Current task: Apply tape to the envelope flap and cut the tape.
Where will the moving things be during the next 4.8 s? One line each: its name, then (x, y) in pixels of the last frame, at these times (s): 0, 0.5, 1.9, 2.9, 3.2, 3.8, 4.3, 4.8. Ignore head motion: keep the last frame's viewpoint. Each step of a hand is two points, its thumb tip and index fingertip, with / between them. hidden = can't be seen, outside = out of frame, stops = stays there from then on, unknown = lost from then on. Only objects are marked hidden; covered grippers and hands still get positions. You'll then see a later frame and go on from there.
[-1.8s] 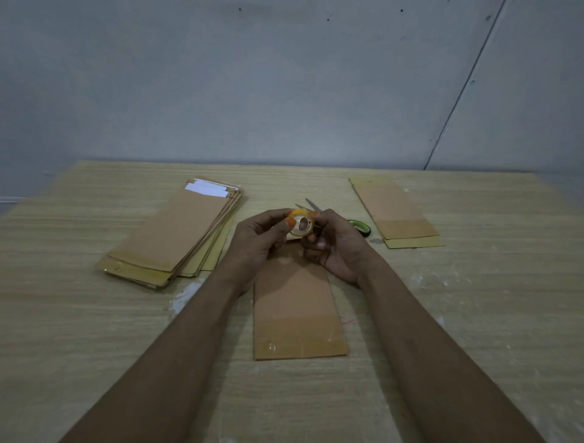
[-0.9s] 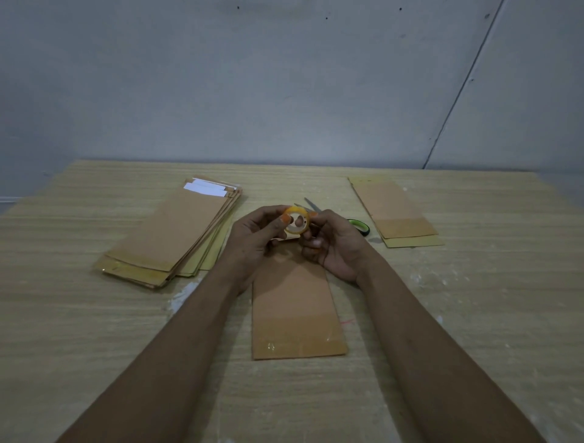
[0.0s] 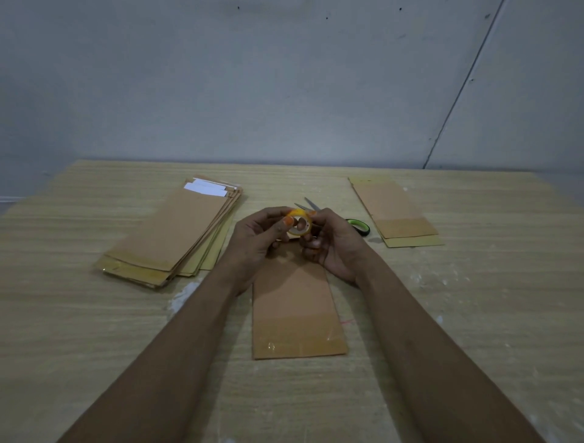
small yellow tape roll: (297, 222) (292, 217) (290, 222) (289, 226) (293, 224) (290, 229) (292, 233) (291, 234)
left hand: (291, 220)/(296, 211) (286, 217)/(291, 206) (291, 222)/(288, 223) (293, 221)/(283, 226) (295, 223)/(286, 227) (287, 226)/(281, 229) (293, 231)/(286, 229) (289, 232)/(288, 231)
right hand: (305, 217)/(304, 223) (308, 212)/(298, 214) (306, 216)/(304, 220) (314, 225)/(311, 235) (313, 224)/(310, 232) (316, 233)/(315, 241) (319, 238)/(327, 237) (323, 246)/(335, 230)

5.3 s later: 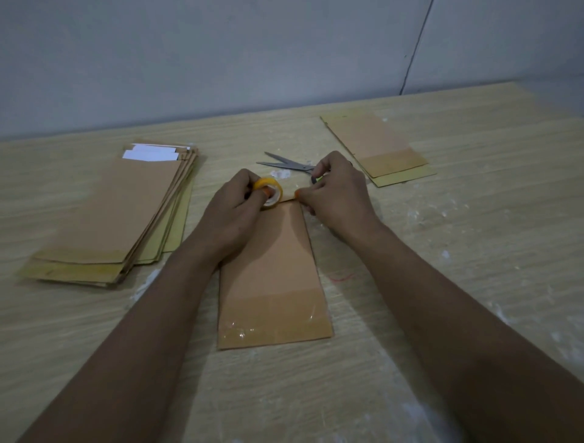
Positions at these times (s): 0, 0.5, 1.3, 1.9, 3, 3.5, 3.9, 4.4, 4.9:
small yellow tape roll: (267, 192) (266, 190) (270, 193) (271, 193) (256, 192) (254, 193) (242, 196) (237, 196) (236, 197)
left hand: (268, 185)/(265, 194) (270, 186)/(261, 191) (275, 194)/(261, 194) (275, 195)/(261, 195) (256, 191)/(250, 188) (252, 193)/(246, 191) (245, 198)/(236, 193) (234, 195)/(234, 189) (230, 198)/(237, 188)
right hand: (302, 194)/(315, 177) (303, 192)/(314, 177) (301, 196)/(309, 176) (295, 193)/(311, 168) (279, 211)/(294, 188) (276, 221)/(278, 184) (274, 218)/(277, 189) (272, 221)/(276, 187) (267, 222)/(263, 183)

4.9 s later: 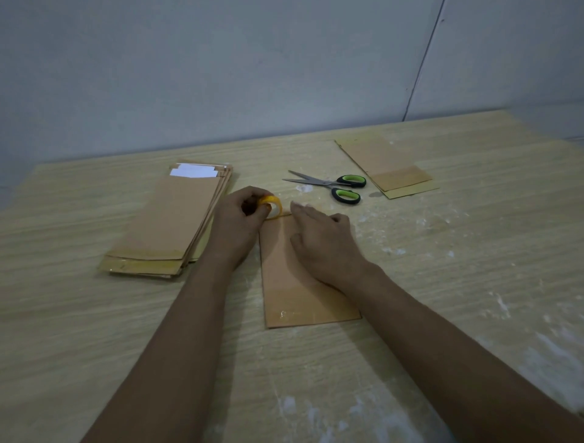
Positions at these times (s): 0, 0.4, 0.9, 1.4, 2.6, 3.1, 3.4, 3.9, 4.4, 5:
small yellow tape roll: (270, 206) (259, 207) (258, 210) (256, 211) (247, 211) stops
green and black scissors: (328, 184) (328, 184) (328, 184) (328, 184) (328, 184) (328, 184) (328, 184) (328, 184) (330, 183) (316, 200)
left hand: (265, 208)/(271, 199) (260, 207)/(271, 196) (260, 212)/(276, 201) (257, 214)/(262, 206) (243, 211)/(252, 197) (246, 214)/(249, 202) (244, 213)/(247, 200) (240, 214)/(242, 195) stops
right hand: (297, 228)/(293, 195) (292, 226)/(290, 202) (292, 226)/(284, 202) (293, 226)/(282, 201) (288, 232)/(276, 199) (284, 231)/(271, 205) (286, 233)/(267, 208) (287, 232)/(267, 207) (345, 191)/(354, 186) (323, 215)/(340, 207)

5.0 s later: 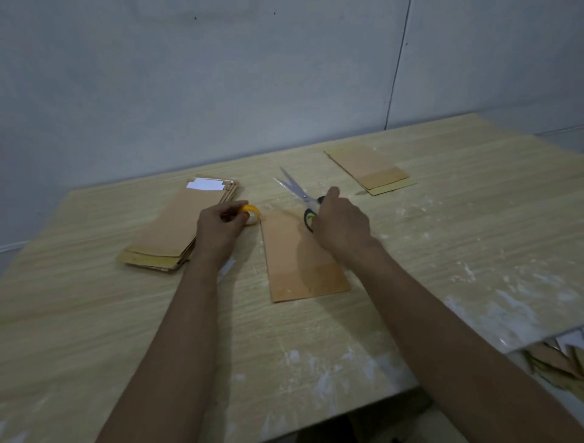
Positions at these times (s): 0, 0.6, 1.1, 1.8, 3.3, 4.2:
small yellow tape roll: (249, 215) (250, 215) (249, 215) (247, 215) (237, 199) (275, 191)
green and black scissors: (308, 200) (296, 242) (289, 242) (279, 236) (269, 228) (322, 188)
left hand: (246, 216)/(246, 203) (245, 217)/(247, 202) (244, 218)/(244, 202) (242, 218)/(244, 200) (233, 201)/(230, 199) (273, 196)/(267, 193)
right hand: (315, 212)/(329, 204) (292, 250)/(313, 241) (290, 245)/(305, 241) (284, 236)/(289, 235) (265, 236)/(289, 225) (332, 190)/(338, 192)

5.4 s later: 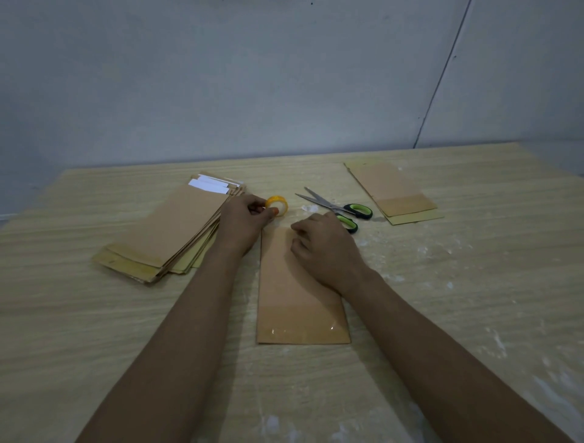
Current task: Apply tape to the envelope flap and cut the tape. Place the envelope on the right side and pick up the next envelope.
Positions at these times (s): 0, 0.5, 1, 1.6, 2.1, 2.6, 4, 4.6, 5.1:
brown paper envelope: (297, 281) (297, 281) (297, 281) (309, 283) (297, 276) (299, 273) (330, 231) (394, 177) (394, 180)
left hand: (275, 210)/(268, 204) (274, 211)/(267, 204) (281, 228)/(271, 225) (279, 229)/(272, 229) (263, 219)/(257, 220) (266, 216)/(260, 219) (273, 186)/(276, 190) (327, 177)/(321, 166) (346, 216)/(348, 205)
right hand: (299, 238)/(297, 229) (300, 237)/(299, 228) (299, 240)/(297, 227) (309, 232)/(320, 213) (309, 223)/(320, 215) (319, 209)/(314, 221) (314, 218)/(350, 195) (368, 210)/(411, 184) (374, 189)/(412, 172)

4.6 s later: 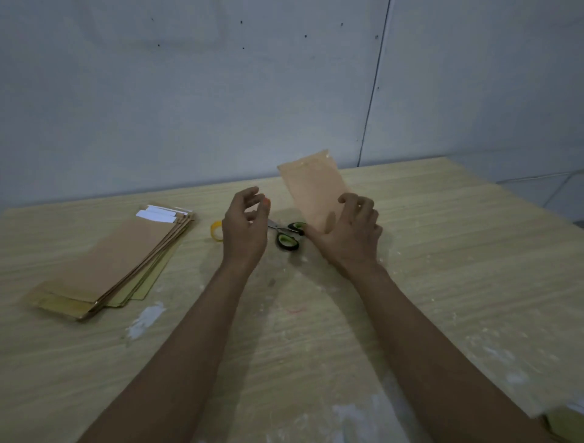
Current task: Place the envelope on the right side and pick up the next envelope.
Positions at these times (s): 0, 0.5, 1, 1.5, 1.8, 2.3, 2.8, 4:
brown paper envelope: (321, 196) (330, 199) (329, 202) (334, 205) stops
brown envelope with white flap strip: (111, 254) (111, 254) (111, 254) (111, 254) (111, 254) (111, 254) (120, 242) (149, 243)
left hand: (263, 200)/(258, 191) (286, 234)/(289, 225) (289, 237)/(290, 231) (287, 238)/(288, 230) (287, 238)/(289, 231) (252, 250)/(254, 242) (146, 263)/(128, 247) (158, 246)/(158, 253)
right hand: (304, 228)/(342, 202) (316, 207)/(349, 189) (316, 211)/(353, 185) (326, 204)/(357, 188) (343, 212)/(344, 204) (289, 223)/(291, 222) (201, 281)/(199, 278) (179, 250)/(167, 224)

